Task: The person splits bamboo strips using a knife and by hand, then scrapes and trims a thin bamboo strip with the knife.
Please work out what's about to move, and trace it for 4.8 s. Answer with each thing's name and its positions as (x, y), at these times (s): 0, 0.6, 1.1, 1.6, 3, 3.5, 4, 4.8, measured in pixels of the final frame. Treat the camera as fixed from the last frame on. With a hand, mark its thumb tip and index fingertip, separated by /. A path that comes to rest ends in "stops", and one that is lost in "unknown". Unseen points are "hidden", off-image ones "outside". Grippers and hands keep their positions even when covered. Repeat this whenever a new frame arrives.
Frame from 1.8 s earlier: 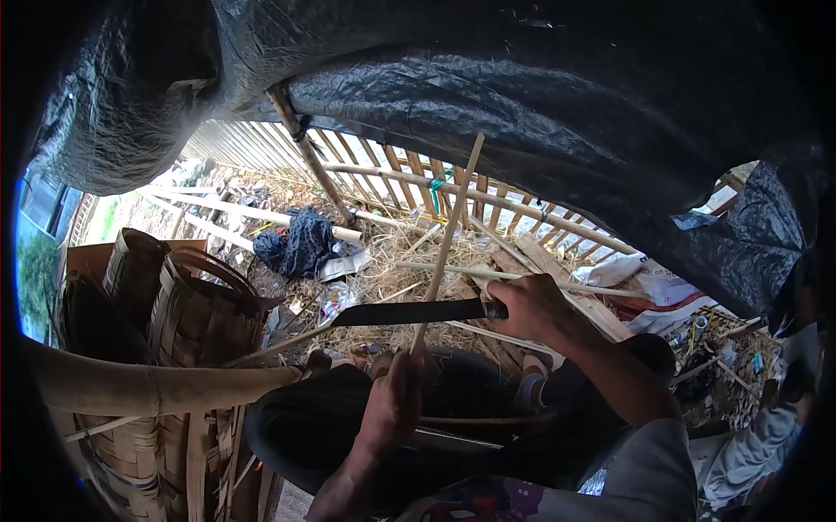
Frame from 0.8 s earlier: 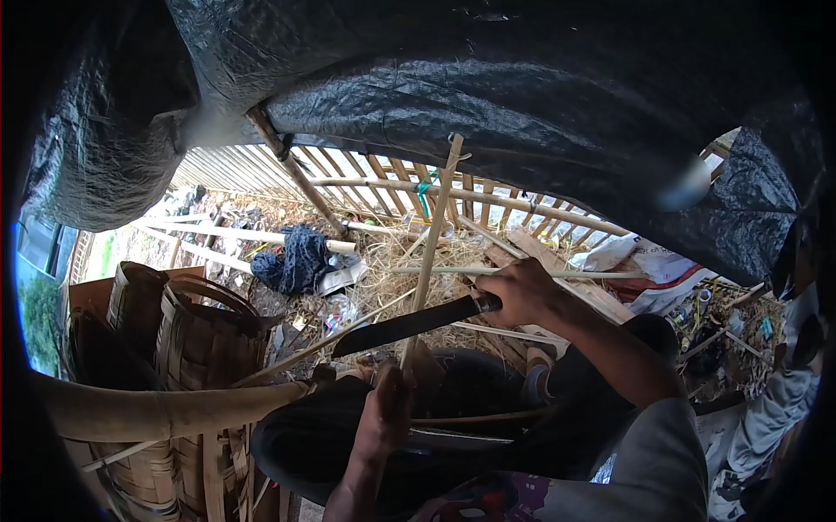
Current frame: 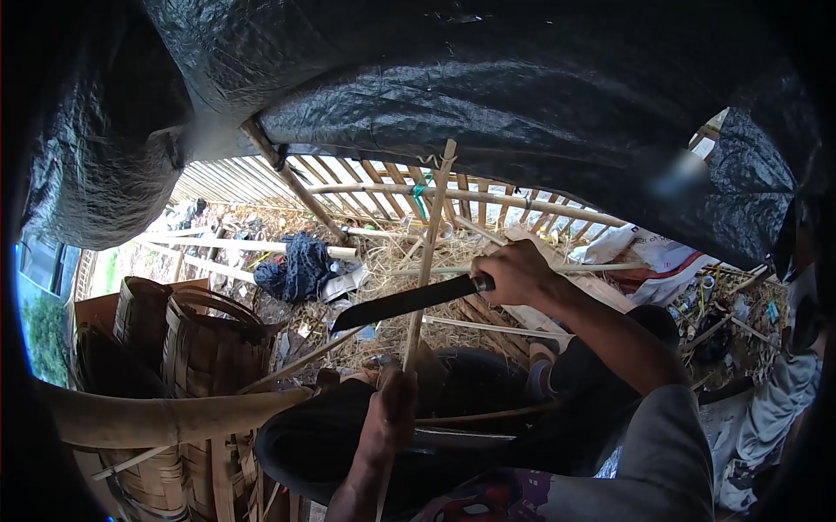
long dark-bladed knife: (413, 300) (548, 147) (402, 334) (443, 228) (465, 179) (430, 265) (465, 214) (504, 173)
thin bamboo strip: (418, 307) (391, 309) (411, 293) (415, 304) (418, 309) (425, 309) (428, 322) (432, 311)
left hand: (411, 384)/(409, 386) (389, 388)/(387, 393) (394, 381)/(400, 388) (406, 391)/(401, 408) (411, 395)/(410, 386) stops
right hand: (485, 286)/(483, 273) (559, 182)/(572, 185) (476, 326)/(474, 306) (513, 249)/(519, 239) (516, 217)/(526, 214) (508, 268)/(507, 254) (521, 231)/(530, 221) (535, 216)/(544, 213)

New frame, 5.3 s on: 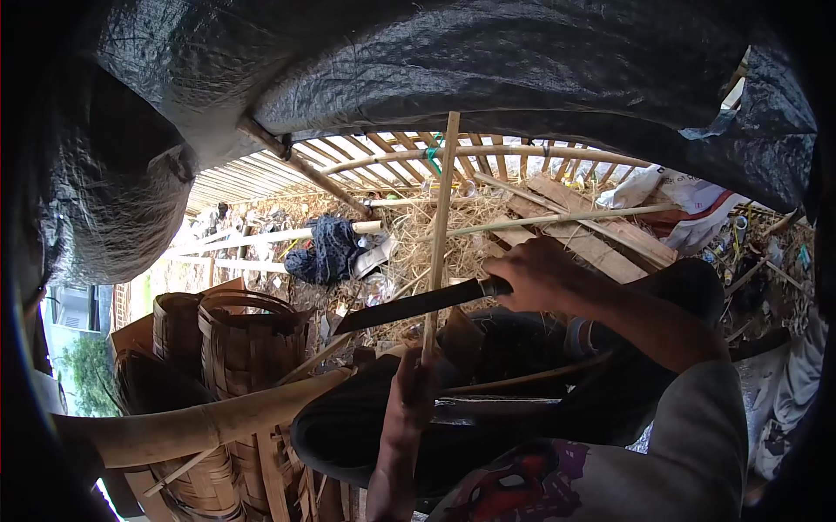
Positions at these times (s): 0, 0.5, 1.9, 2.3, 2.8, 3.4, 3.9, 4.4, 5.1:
long dark-bladed knife: (422, 304) (424, 319) (420, 192) (430, 146) (394, 341) (419, 361) (437, 231) (449, 181) (437, 182)
thin bamboo strip: (435, 277) (431, 270) (435, 308) (442, 302) (399, 297) (418, 301) (411, 312) (422, 296) (444, 264)
left hand: (427, 366)/(431, 359) (432, 368)/(423, 347) (439, 355)/(440, 337) (454, 380)/(462, 368) (419, 369)/(423, 360) (433, 379)/(432, 368) (423, 375)/(414, 377) (431, 377)/(421, 379) (444, 386)/(428, 374)
right hand: (498, 297)/(498, 276) (496, 298)/(508, 274) (444, 266)/(462, 270) (426, 196)/(441, 211) (455, 350)/(468, 317) (472, 339)/(470, 319) (502, 238)/(506, 224) (507, 216)/(515, 208) (464, 243)/(478, 247)

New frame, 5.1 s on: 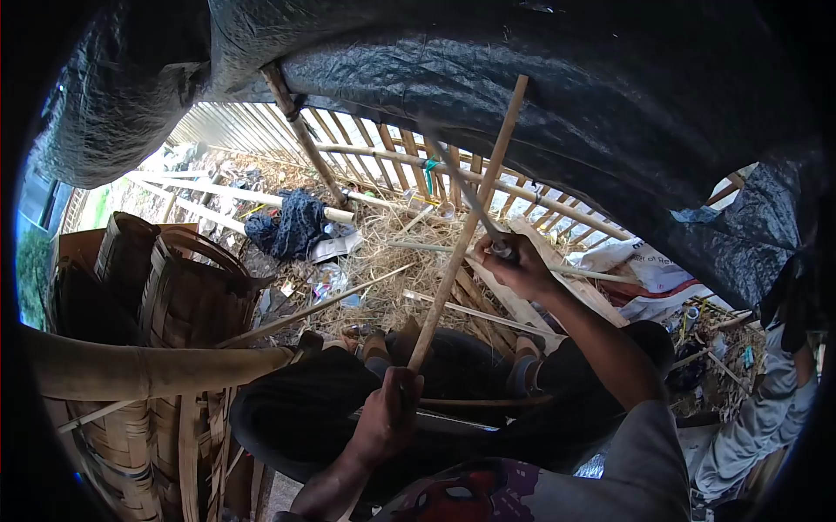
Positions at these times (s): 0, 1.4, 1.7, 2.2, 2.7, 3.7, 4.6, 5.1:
long dark-bladed knife: (468, 193) (372, 355) (382, 344) (469, 203) (397, 345) (402, 356) (466, 227) (487, 240)
thin bamboo strip: (451, 271) (397, 326) (397, 326) (412, 343) (416, 329) (412, 330) (430, 326) (414, 333)
left hand: (419, 389)/(408, 374) (394, 358)/(404, 376) (393, 357)/(403, 378) (404, 378)/(403, 382) (410, 368)/(410, 358) (407, 370)/(405, 364) (416, 374)/(414, 372) (411, 361)/(407, 361)
right hand: (475, 257)/(484, 265) (423, 362)/(449, 333) (431, 353)/(459, 323) (498, 234)/(514, 245) (460, 344)/(464, 323) (463, 347)/(464, 332) (513, 255)/(523, 248) (490, 268)/(500, 276)

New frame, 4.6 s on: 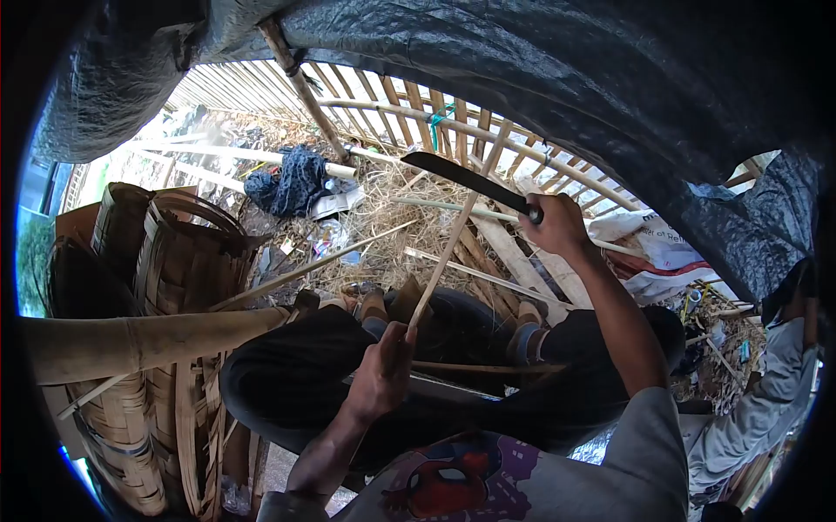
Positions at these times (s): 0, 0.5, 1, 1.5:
long dark-bladed knife: (473, 181) (495, 196) (387, 304) (400, 310)
thin bamboo strip: (430, 287) (412, 293) (412, 287) (419, 291)
left hand: (413, 339)/(411, 336) (408, 324)/(404, 325) (405, 324)/(406, 318) (409, 335)/(405, 318)
right hand: (522, 214)/(532, 208) (497, 226)/(508, 236) (460, 312)/(462, 297) (469, 303)/(471, 287)

